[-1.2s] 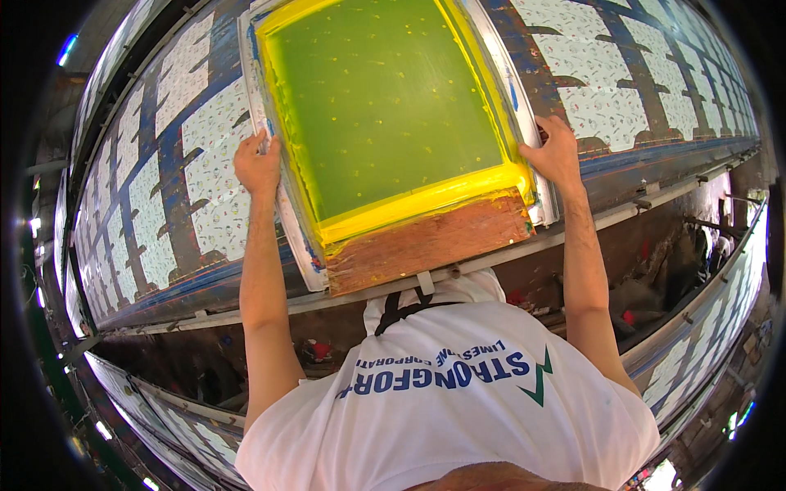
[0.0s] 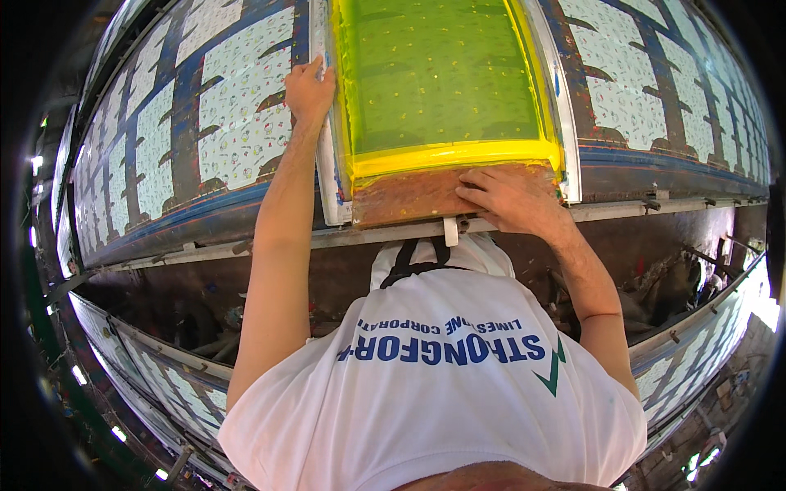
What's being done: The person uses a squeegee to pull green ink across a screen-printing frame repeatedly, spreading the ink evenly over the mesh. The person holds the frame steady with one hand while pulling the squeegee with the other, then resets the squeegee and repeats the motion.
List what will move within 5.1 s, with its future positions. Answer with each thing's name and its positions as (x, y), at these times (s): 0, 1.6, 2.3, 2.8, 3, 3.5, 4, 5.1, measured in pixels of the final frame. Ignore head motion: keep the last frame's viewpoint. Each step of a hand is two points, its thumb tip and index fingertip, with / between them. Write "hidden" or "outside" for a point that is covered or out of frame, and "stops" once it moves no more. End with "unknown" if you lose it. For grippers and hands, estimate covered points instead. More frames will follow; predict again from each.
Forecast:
aluminium screen-printing frame with green mesh: (440, 76) (388, 120) (373, 131) (383, 123) (392, 100) (394, 81) (374, 83) (339, 109)
wooden squeegee: (452, 194) (378, 47) (353, 10) (373, 57) (400, 114) (410, 159) (377, 191) (352, 228)
left hand: (331, 69)/(320, 57) (294, 118)/(293, 111) (277, 144)/(275, 135) (285, 120)/(283, 111) (294, 104)/(292, 95) (300, 79)/(297, 73) (276, 88)/(269, 81) (252, 126)/(242, 116)
right hand: (485, 209)/(462, 185) (395, 50)/(389, 41) (372, 10)/(367, 2) (396, 54)/(391, 49) (420, 114)/(407, 106) (429, 165)/(414, 153) (393, 202)/(377, 183) (441, 163)/(454, 147)

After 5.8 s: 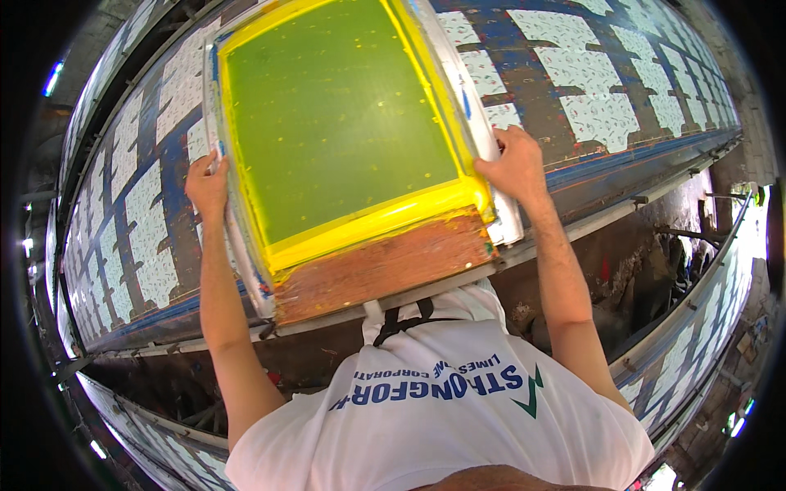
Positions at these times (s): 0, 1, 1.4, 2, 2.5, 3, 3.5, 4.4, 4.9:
aluminium screen-printing frame with green mesh: (344, 133) (384, 135) (389, 128) (389, 131) (387, 131) (380, 131) (382, 143) (386, 132) (382, 133)
wooden squeegee: (383, 268) (431, 263) (426, 262) (428, 230) (425, 225) (381, 95) (358, 20) (416, 198) (414, 230)
left hand: (223, 158)/(212, 150) (285, 159)/(275, 154) (294, 154)/(282, 149) (296, 143)/(284, 139) (298, 143)/(287, 140) (293, 157)/(281, 154) (286, 170)/(275, 165) (289, 150)/(276, 147) (280, 143)/(268, 139)
right hand: (479, 159)/(488, 141) (521, 167)/(536, 145) (491, 223)/(489, 196) (453, 232)/(430, 218) (448, 225)/(427, 210) (392, 101)/(381, 91) (355, 19)/(357, 16) (429, 195)/(420, 188) (430, 231)/(421, 223)

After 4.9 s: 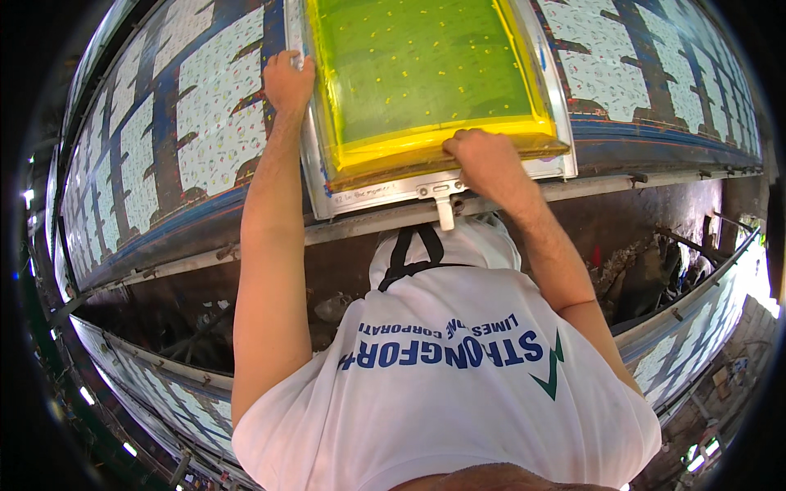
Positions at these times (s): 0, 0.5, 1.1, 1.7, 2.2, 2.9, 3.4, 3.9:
aluminium screen-printing frame with green mesh: (420, 64) (392, 73) (397, 65) (440, 41) (439, 42) (440, 69) (444, 57) (441, 53)
wooden squeegee: (448, 160) (432, 187) (414, 207) (457, 194) (465, 189) (476, 185) (476, 158) (472, 133)
left hand: (309, 59)/(295, 53) (275, 71)/(263, 68) (268, 88)/(256, 83) (279, 52)/(263, 48) (299, 56)/(282, 55) (325, 60)/(308, 51) (338, 57)/(321, 47) (335, 52)/(326, 45)
right hand: (467, 161)/(459, 152) (504, 158)/(498, 132) (522, 125)/(538, 97) (567, 110)/(581, 85) (567, 114)/(579, 91) (512, 200)/(498, 163) (502, 165)/(486, 149) (493, 134)/(477, 116)

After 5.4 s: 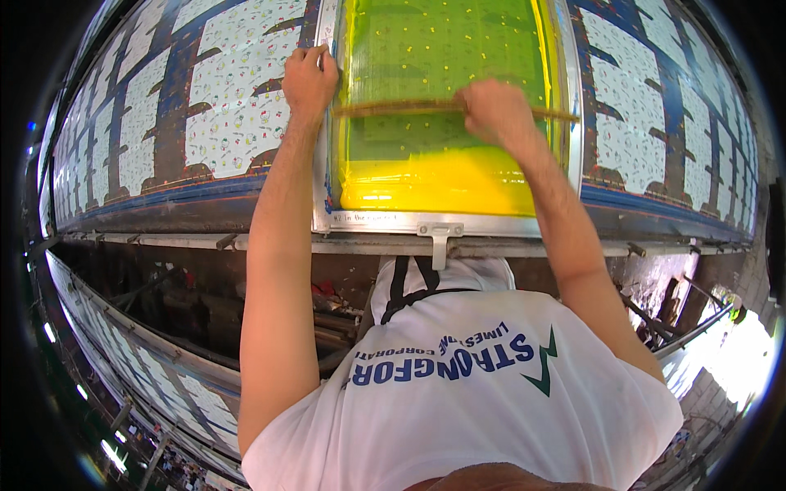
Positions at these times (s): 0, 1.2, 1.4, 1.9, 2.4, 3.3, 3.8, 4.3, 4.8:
aluminium screen-printing frame with green mesh: (445, 80) (443, 78) (454, 89) (449, 72) (455, 54) (495, 63) (447, 80) (420, 90) (413, 79)
wooden squeegee: (457, 107) (457, 223) (450, 224) (448, 227) (449, 208) (493, 207) (452, 208) (425, 195) (426, 144)
left hand: (327, 54)/(325, 47) (326, 61)/(316, 51) (327, 64)/(318, 55) (319, 66)/(305, 54) (304, 37)/(295, 23) (359, 37)/(347, 23) (335, 51)/(322, 40) (320, 62)/(310, 50) (319, 57)/(312, 50)
right hand: (473, 112)/(471, 104) (520, 224)/(521, 194) (570, 174)/(582, 158) (565, 167)/(579, 150) (575, 145)/(590, 125) (597, 155)/(614, 139) (479, 229)/(453, 199) (450, 202)/(433, 182) (445, 156)/(432, 131)

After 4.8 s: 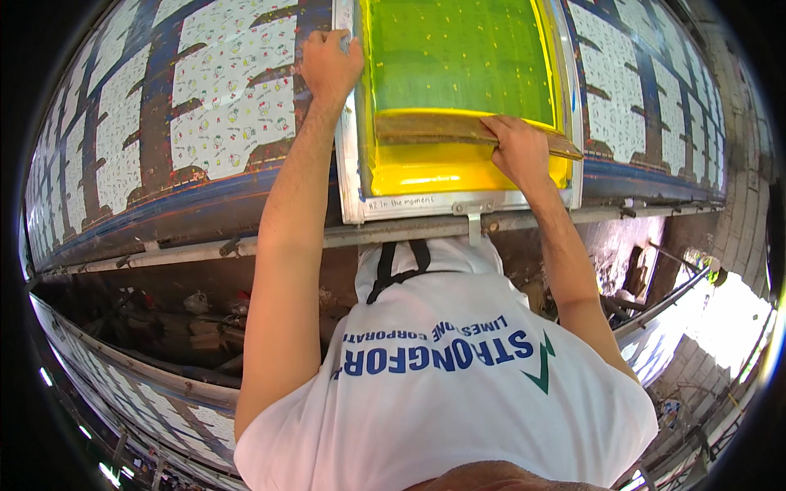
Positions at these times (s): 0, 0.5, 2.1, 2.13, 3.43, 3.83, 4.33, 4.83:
aluminium screen-printing frame with green mesh: (457, 68) (461, 69) (457, 64) (458, 64) (394, 60) (439, 4) (489, 41) (488, 54)
wooden squeegee: (479, 130) outside (486, 167) (484, 169) (397, 206) (430, 157) (497, 183) (492, 188)
left hand: (356, 40)/(345, 33) (347, 40)/(343, 37) (358, 39)/(343, 29) (357, 41)/(343, 31) (253, 73)/(245, 64) (261, 4)/outside (344, 27)/(332, 13) (348, 41)/(336, 28)
right hand: (498, 141)/(485, 118) outside (509, 163)/(492, 151) (506, 170)/(490, 157) (509, 144)/(527, 119) (555, 111)/(571, 89) (576, 134)/(586, 114) (571, 142)/(583, 122)

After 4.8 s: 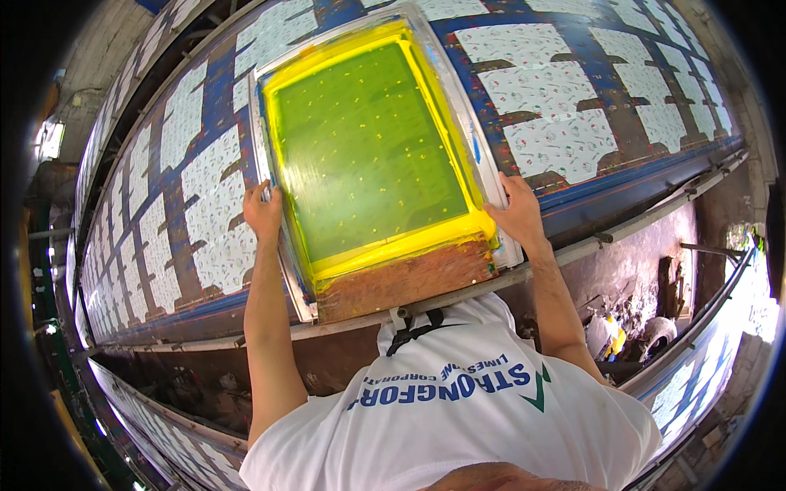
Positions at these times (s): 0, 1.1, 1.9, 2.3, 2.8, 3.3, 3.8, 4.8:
aluminium screen-printing frame with green mesh: (371, 160) (362, 177) (366, 172) (365, 175) (364, 176) (367, 180) (370, 173) (362, 157)
wooden squeegee: (405, 280) (394, 264) (341, 80) (363, 56) (365, 159) (383, 245) (394, 284) (390, 285)
right hand: (489, 205)/(503, 175) (419, 266)/(395, 251) (350, 84)/(351, 77) (348, 52)/(349, 48) (380, 157)/(375, 151) (399, 253)/(392, 246) (403, 304)/(402, 276) (473, 184)/(484, 165)

